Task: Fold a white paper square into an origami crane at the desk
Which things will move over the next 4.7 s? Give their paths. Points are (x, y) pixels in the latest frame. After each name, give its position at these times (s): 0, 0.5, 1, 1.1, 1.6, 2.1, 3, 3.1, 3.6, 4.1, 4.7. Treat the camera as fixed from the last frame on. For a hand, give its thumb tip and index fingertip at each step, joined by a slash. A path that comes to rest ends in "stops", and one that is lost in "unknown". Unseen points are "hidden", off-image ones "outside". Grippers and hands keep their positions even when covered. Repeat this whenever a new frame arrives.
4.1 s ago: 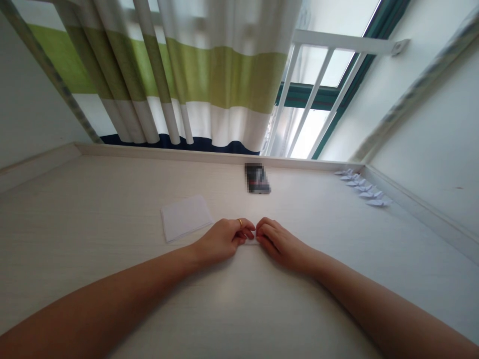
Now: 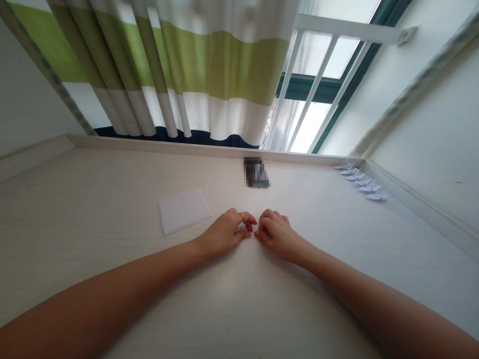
left hand: (251, 232)/(257, 225) (250, 232)/(256, 227) (249, 233)/(254, 232) (249, 233)/(253, 233) (250, 234)/(255, 237) (252, 233)/(255, 237) (247, 237)/(255, 230) (244, 237)/(256, 231) (242, 230)/(252, 225) (245, 233)/(250, 229) (240, 235)/(252, 229)

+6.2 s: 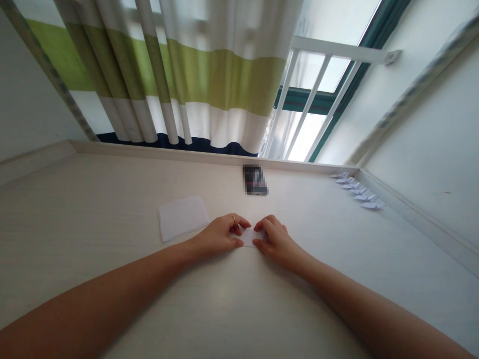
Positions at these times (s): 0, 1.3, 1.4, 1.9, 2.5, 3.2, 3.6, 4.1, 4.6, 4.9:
folded white origami paper: (249, 237) (251, 254) (251, 251) (247, 250) (245, 250) stops
left hand: (242, 243)/(250, 227) (248, 246)/(252, 250) (247, 242)/(250, 246) (247, 238)/(250, 242) stops
right hand: (258, 240)/(256, 232) (260, 237)/(263, 245) (259, 238)/(264, 250) (252, 268)/(249, 250) (254, 255)/(250, 259) (251, 247)/(250, 251) stops

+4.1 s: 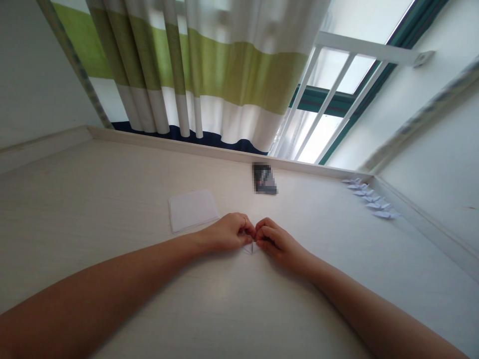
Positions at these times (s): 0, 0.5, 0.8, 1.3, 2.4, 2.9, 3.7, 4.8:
left hand: (250, 238)/(256, 240) (249, 237)/(257, 240) (246, 238)/(256, 239) (247, 240)/(255, 238) (256, 245)/(254, 241) (258, 247)/(254, 241) stops
right hand: (259, 240)/(260, 246) (260, 241)/(260, 246) (259, 243)/(260, 247) (260, 241)/(258, 245) (259, 242)/(256, 244) (259, 243)/(258, 246) (263, 244)/(264, 243) (265, 241)/(270, 243)

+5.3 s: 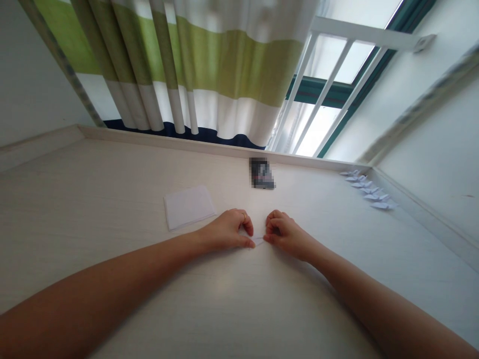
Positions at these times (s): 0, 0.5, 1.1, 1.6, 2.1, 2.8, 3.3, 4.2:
folded white origami paper: (257, 238) (257, 239) (256, 238) (256, 237) (254, 241) (255, 236) (255, 229) (257, 236)
left hand: (256, 246)/(253, 236) (257, 245)/(253, 236) (257, 243)/(252, 236) (259, 246)/(254, 236) (253, 252)/(255, 236) (261, 252)/(257, 232) (249, 228)/(251, 220) (256, 239)/(256, 225)
right hand: (265, 237)/(270, 239) (272, 226)/(268, 227) (255, 238)/(264, 236) (255, 238)/(264, 236) (262, 238)/(264, 235) (261, 243)/(258, 233) (260, 241)/(260, 249) (265, 240)/(262, 227)

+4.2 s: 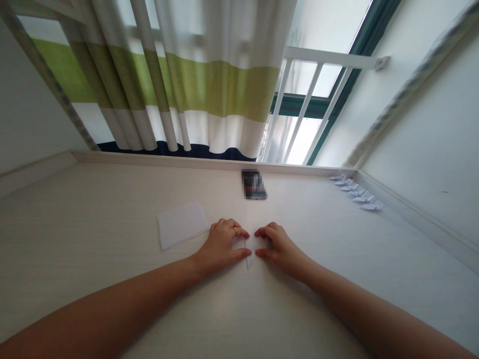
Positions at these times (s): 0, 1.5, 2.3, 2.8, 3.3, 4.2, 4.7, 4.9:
left hand: (250, 251)/(250, 237) (246, 247)/(247, 245) (243, 250)/(251, 258) (242, 259)/(251, 262) (243, 260)/(247, 261) (246, 260)/(246, 260) (243, 259)/(239, 260) (241, 258)/(236, 261)
right hand: (259, 251)/(255, 238) (257, 247)/(256, 247) (265, 255)/(256, 262) (263, 256)/(259, 265) (266, 254)/(257, 262) (272, 255)/(263, 264) (265, 250)/(251, 254) (264, 258)/(246, 262)

